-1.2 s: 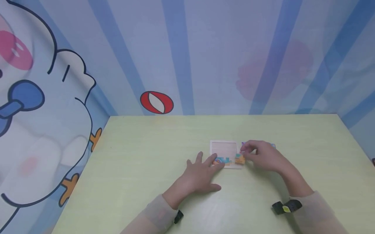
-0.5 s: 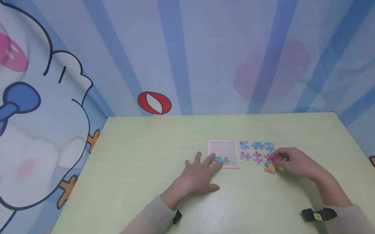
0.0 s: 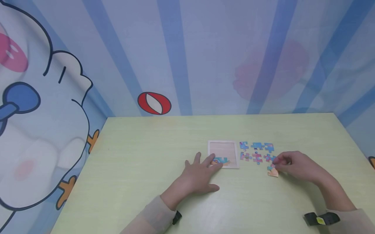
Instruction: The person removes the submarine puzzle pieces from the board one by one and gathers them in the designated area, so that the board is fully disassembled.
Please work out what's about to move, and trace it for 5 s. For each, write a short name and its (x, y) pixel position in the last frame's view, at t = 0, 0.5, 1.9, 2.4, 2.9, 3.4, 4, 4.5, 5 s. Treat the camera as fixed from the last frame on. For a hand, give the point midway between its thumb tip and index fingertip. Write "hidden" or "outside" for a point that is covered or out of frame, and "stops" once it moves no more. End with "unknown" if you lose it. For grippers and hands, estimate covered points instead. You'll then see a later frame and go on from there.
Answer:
blue and yellow edge puzzle piece: (224, 161) (224, 161) (223, 161) (224, 161) (224, 160) (232, 159) (256, 166) (258, 169) (258, 169)
right hand: (266, 162) (264, 162) (223, 158) (223, 158) (224, 157) (232, 154) (253, 160) stops

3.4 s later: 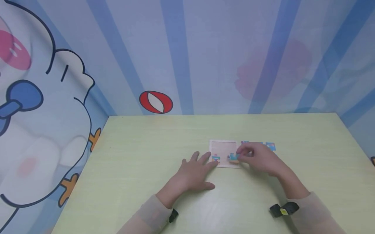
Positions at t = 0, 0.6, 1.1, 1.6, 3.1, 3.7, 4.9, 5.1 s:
blue and yellow edge puzzle piece: (233, 158) (257, 165) (259, 168) (259, 169) hidden hidden hidden hidden
pink, blue and orange corner puzzle piece: (216, 159) (216, 159) (216, 159) (216, 159) (216, 159) (216, 159) (234, 159) (240, 161)
right hand: (234, 153) (254, 160) (256, 163) (256, 162) (214, 155) (214, 155) (232, 150) (237, 152)

